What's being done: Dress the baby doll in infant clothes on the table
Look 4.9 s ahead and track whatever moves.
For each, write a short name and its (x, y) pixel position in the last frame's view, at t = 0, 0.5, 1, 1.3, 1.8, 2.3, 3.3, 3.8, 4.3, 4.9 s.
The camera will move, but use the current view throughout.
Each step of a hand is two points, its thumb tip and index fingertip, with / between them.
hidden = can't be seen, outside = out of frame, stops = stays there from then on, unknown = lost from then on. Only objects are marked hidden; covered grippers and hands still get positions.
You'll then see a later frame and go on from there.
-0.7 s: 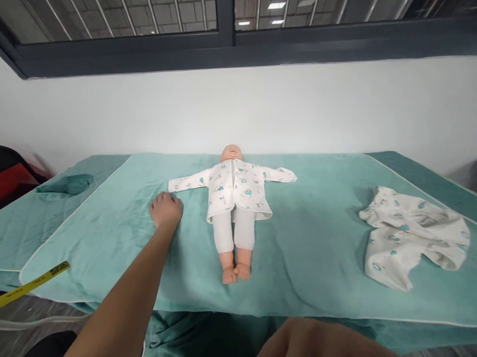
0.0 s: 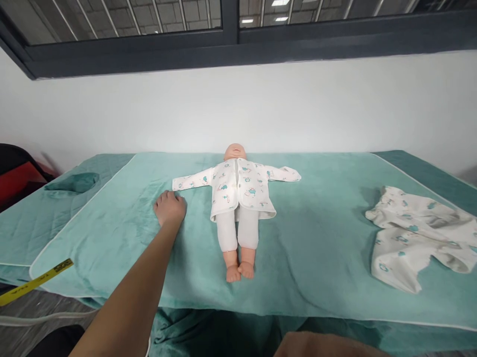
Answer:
white printed baby pants: (419, 234) (419, 234) (381, 238) (272, 233) (197, 291) (199, 273) hidden hidden (206, 329) (214, 288)
left hand: (177, 198)/(175, 194) (178, 201)/(174, 195) (203, 212)/(206, 203) (253, 210)/(243, 177) (203, 187)/(205, 180) (173, 175)/(184, 162) (182, 151)/(184, 152) (223, 176)/(224, 183) (247, 240)/(227, 238) (228, 208)/(227, 202)

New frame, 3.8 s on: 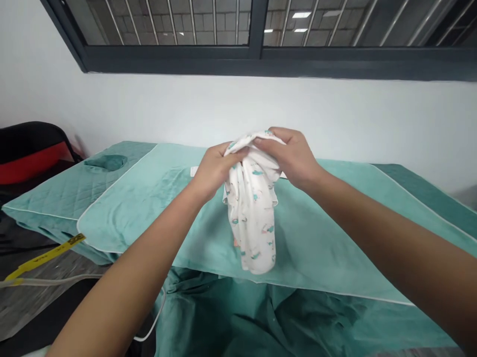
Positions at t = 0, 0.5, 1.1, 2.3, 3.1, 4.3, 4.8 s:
white printed baby pants: (251, 196) (245, 214) (238, 217) (244, 248) (249, 227) (243, 222) (241, 217)
left hand: (250, 152)/(248, 159) (261, 195)/(245, 198) (246, 182)/(244, 180) (248, 234)/(252, 230) (257, 203)/(256, 199) (246, 208)/(243, 206) (244, 178)/(244, 180)
right hand: (254, 140)/(263, 154) (255, 157)/(252, 162) (241, 190)/(238, 189) (254, 239)/(251, 237) (269, 214)/(267, 211) (249, 197)/(255, 196) (241, 207)/(237, 203)

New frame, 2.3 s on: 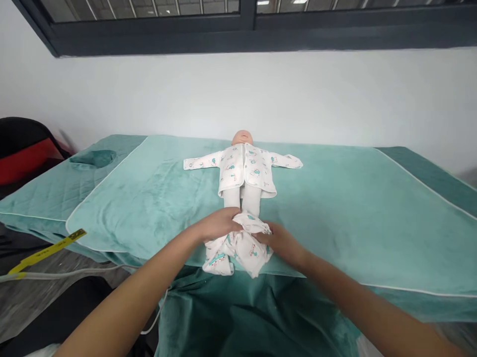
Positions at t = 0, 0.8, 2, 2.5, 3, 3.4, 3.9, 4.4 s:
white printed baby pants: (240, 245) (244, 223) (237, 219) (235, 213) (241, 213) (246, 210) (247, 212) (243, 231)
left hand: (244, 230)/(248, 225) (254, 196)/(252, 192) (241, 202)/(238, 200) (239, 170)/(239, 172) (240, 180)/(245, 180) (249, 198)/(249, 195) (250, 202)/(249, 195) (236, 227)/(231, 221)
right hand: (251, 234)/(248, 232) (267, 206)/(265, 203) (244, 190)/(251, 188) (235, 201)/(232, 197) (238, 199)/(230, 193) (244, 188)/(237, 184) (240, 192)/(236, 189) (241, 212)/(238, 214)

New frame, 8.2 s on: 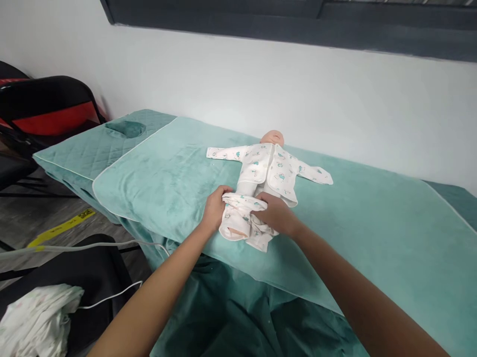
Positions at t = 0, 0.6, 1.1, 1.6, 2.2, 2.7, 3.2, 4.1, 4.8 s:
white printed baby pants: (245, 220) (255, 215) (255, 215) (254, 218) (260, 212) (260, 199) stops
white printed baby shirt: (268, 169) (268, 166) (269, 169) (269, 151) stops
left hand: (229, 202)/(233, 194) (244, 184)/(245, 175) (222, 163)/(223, 167) (240, 194)/(243, 192) (242, 180)/(238, 182) (245, 160)/(243, 163) (253, 157)/(251, 159) (253, 149)/(255, 147) (246, 168)/(251, 164)
right hand: (255, 211)/(258, 209) (272, 188)/(279, 185) (329, 191)/(329, 199) (271, 204)/(275, 209) (285, 201)/(294, 208) (289, 163)/(296, 171) (283, 160)/(283, 162) (280, 152)/(283, 154) (287, 171)/(286, 174)

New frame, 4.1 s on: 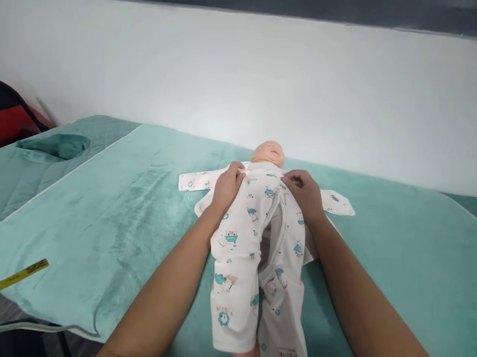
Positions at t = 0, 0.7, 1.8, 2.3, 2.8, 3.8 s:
white printed baby pants: (259, 253) (263, 261) (267, 263) (269, 266) (263, 262) (263, 257)
left hand: (242, 174)/(245, 171) (234, 212)/(241, 203) (247, 202)/(247, 200) (242, 189)/(253, 194) (238, 199)/(246, 191) (244, 197)/(235, 198)
right hand: (283, 179)/(286, 180) (296, 210)/(293, 211) (294, 212)/(283, 207) (291, 214)/(281, 214) (293, 215)/(287, 218) (291, 212)/(290, 202)

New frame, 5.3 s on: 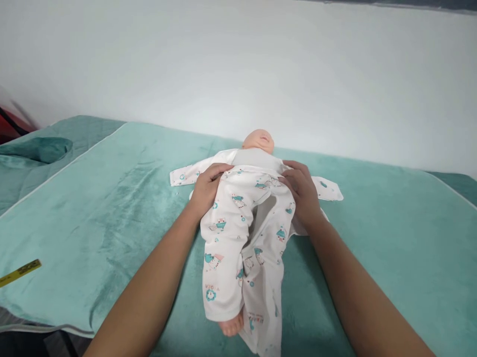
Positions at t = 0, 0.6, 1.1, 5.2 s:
white printed baby pants: (248, 243) (247, 240) (245, 235) (258, 232)
left hand: (229, 177)/(235, 171) (236, 173)/(237, 172) (231, 156)/(232, 162) unknown
right hand: (280, 181)/(279, 182) (271, 163)/(271, 170) (271, 162)/(273, 171) (276, 192)/(278, 197)

